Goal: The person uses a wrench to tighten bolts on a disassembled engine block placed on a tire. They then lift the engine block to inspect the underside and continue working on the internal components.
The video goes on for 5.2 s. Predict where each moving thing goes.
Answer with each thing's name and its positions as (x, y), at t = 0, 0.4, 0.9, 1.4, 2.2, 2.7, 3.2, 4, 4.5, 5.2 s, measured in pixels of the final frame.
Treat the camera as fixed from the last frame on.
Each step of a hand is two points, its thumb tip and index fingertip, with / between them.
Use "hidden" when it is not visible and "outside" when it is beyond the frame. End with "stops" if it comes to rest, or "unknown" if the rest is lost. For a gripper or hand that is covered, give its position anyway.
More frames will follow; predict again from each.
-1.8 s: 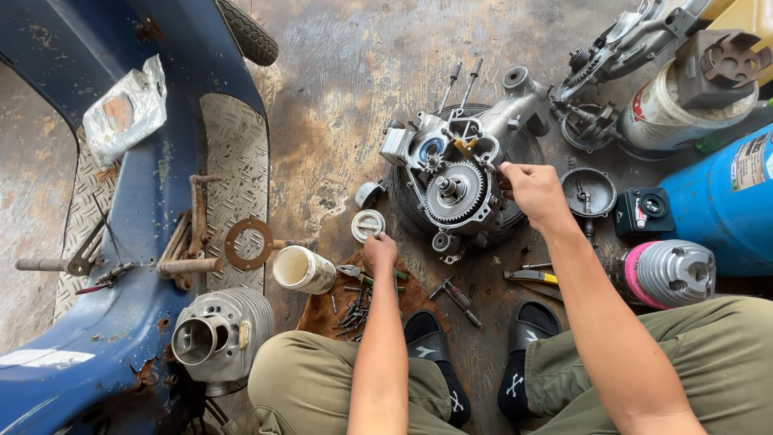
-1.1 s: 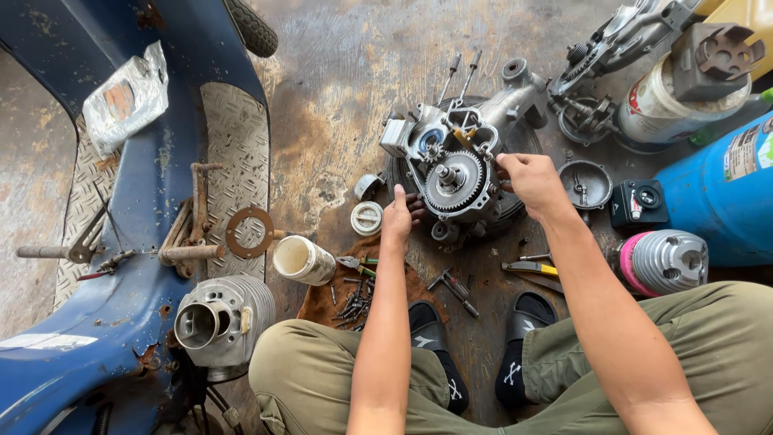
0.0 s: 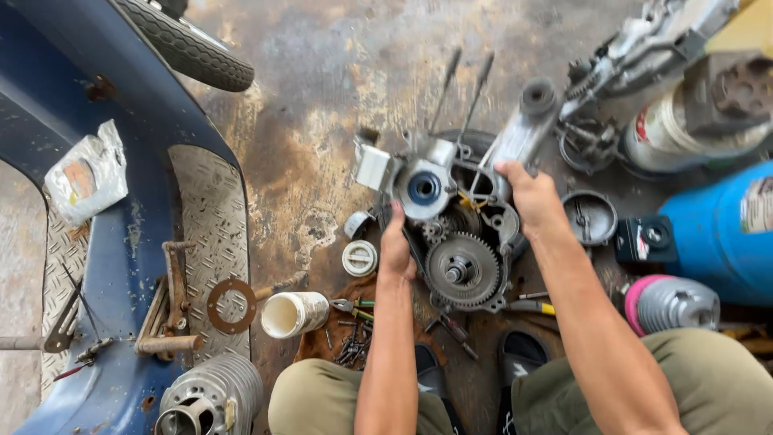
silver engine block with gears: (453, 205) (474, 151) (463, 183) (463, 192) (457, 187) (475, 201) (476, 210) (482, 216) (481, 211) (472, 208)
left hand: (392, 199)/(417, 196) (418, 151)/(391, 122) (428, 181)/(403, 154) (436, 192)/(407, 159) (436, 198)/(408, 166) (445, 227)/(426, 182) (444, 237)/(418, 190) (426, 284)/(414, 249) (424, 270)/(421, 253) (397, 278)/(394, 263)
right hand: (499, 166)/(503, 173) (558, 126)/(533, 134) (524, 176)/(498, 176) (530, 181)/(497, 184) (504, 212)/(527, 198) (509, 227)/(523, 208) (546, 228)/(540, 212) (517, 225)/(525, 194) (522, 225)/(526, 193) (516, 224)/(520, 190)

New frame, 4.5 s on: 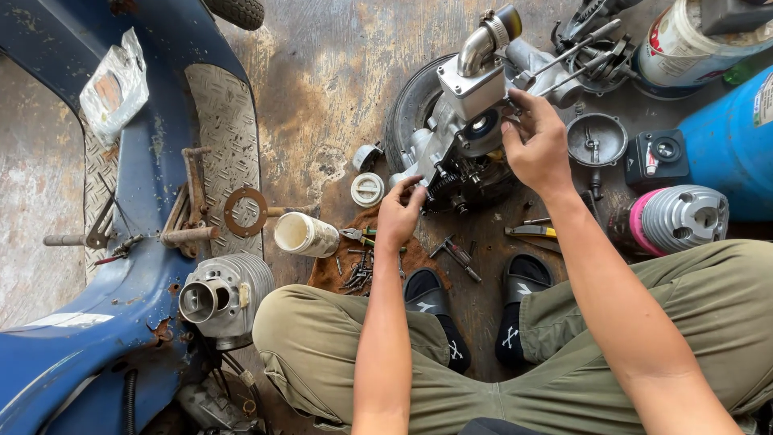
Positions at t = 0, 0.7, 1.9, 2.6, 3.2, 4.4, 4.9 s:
left hand: (423, 191)/(422, 178) (402, 211)/(399, 199) (444, 217)/(434, 217) (440, 158)/(420, 136) (432, 157)/(414, 139) (438, 145)/(412, 126) (437, 144)/(411, 125)
right hand: (509, 125)/(511, 91) (503, 124)/(506, 89) (507, 121)/(505, 96) (514, 174)/(513, 173) (468, 196)/(467, 199) (470, 202)/(464, 193) (471, 198)/(467, 187)

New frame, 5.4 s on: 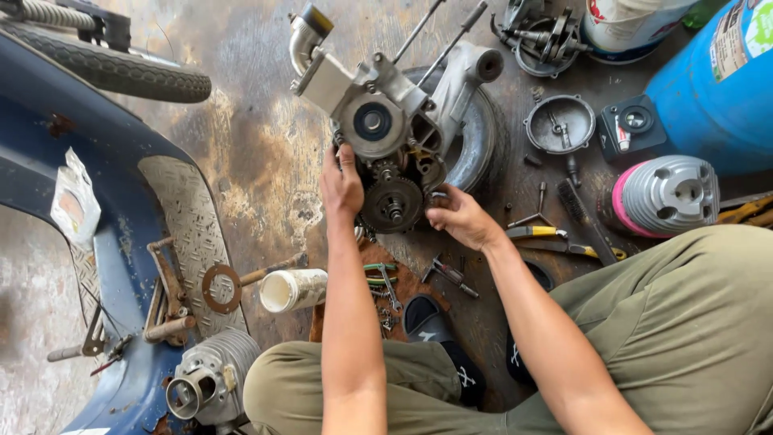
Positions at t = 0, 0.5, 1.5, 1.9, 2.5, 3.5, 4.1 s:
silver engine block with gears: (386, 133) (378, 114) (376, 110) (377, 111) (380, 109) (419, 124) (425, 134)
left hand: (345, 147)/(343, 144) (333, 124)/(338, 131) (323, 126)/(338, 145) (324, 125)/(340, 144) (328, 126)/(342, 144) (393, 155)/(362, 138) (417, 171)/(372, 169)
right hand: (430, 216)/(430, 189) (428, 185)/(430, 170) (419, 171)/(427, 161) (419, 173)/(428, 165) (419, 171)/(427, 164) (449, 174)/(441, 178) (451, 186)/(454, 184)

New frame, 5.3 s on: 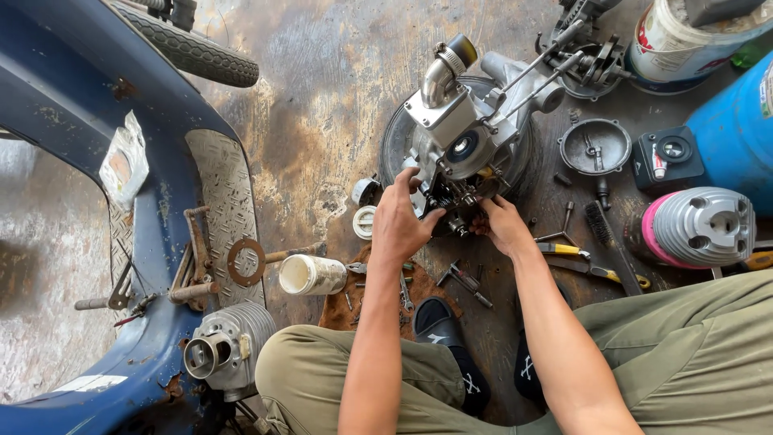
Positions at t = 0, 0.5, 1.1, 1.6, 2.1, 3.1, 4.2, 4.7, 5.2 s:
silver engine block with gears: (463, 145) (462, 140) (464, 140) (465, 139) (463, 137) (450, 136) (455, 132) stops
left hand: (441, 213)/(414, 169) (442, 200)/(427, 190) (440, 199)/(428, 188) (440, 200)/(432, 190) (435, 211)/(396, 172) (408, 210)/(415, 199) (422, 205)/(417, 197) stops
right hand: (479, 197)/(475, 195) (477, 196)/(477, 197) (478, 196)/(475, 199) (481, 195)/(476, 202) (490, 188)/(484, 196) (418, 227)/(430, 211) (421, 220)/(431, 219) (431, 210)/(433, 219) (429, 215)/(433, 223)

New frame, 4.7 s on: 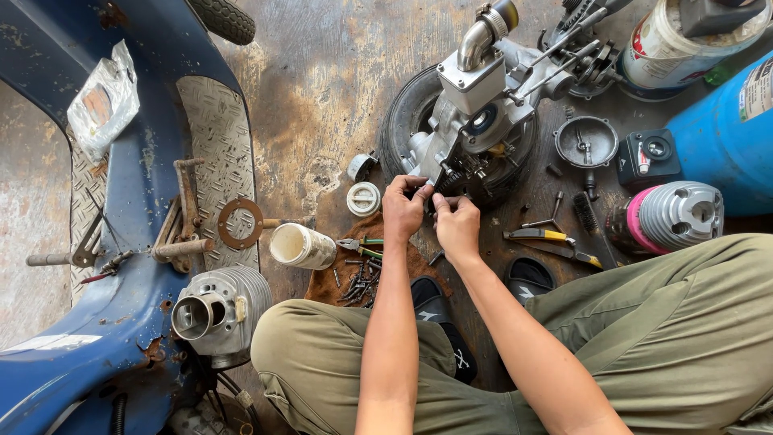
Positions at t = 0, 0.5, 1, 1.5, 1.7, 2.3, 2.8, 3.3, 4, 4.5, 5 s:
left hand: (432, 188)/(425, 184) (431, 189)/(426, 185) (432, 189)/(425, 185) (432, 191)/(426, 187) (432, 190)/(427, 186) (418, 198)/(430, 185) (415, 198)/(430, 183) (436, 191)/(430, 184) stops

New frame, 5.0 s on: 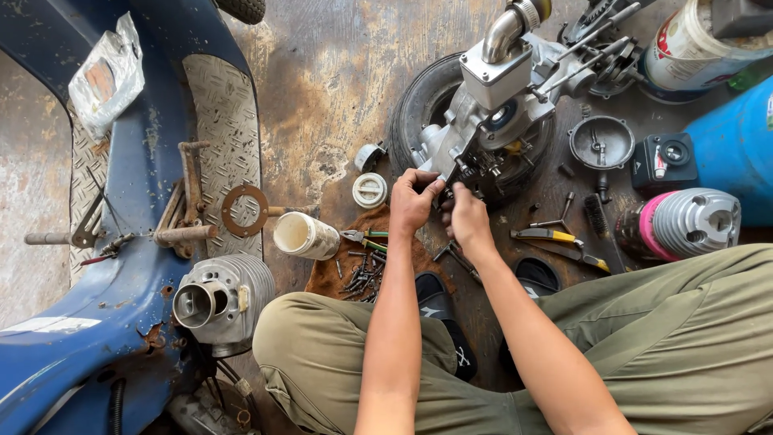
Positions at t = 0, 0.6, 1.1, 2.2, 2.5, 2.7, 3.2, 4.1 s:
silver engine block with gears: (492, 116) (495, 115) (495, 117) (503, 117) (508, 117) (501, 117) stops
left hand: (445, 184)/(437, 178) (447, 186)/(440, 180) (447, 186)/(441, 180) (455, 172)/(457, 152) (469, 176)/(463, 151) (466, 174)/(458, 151) (465, 177)/(449, 151) (462, 174)/(454, 155)
right hand: (457, 185)/(445, 209) (455, 189)/(443, 207) (461, 188)/(444, 206) (468, 179)/(477, 176) (473, 175)/(475, 180) (468, 177)/(473, 180) (468, 179)/(474, 176) (463, 177)/(469, 181)

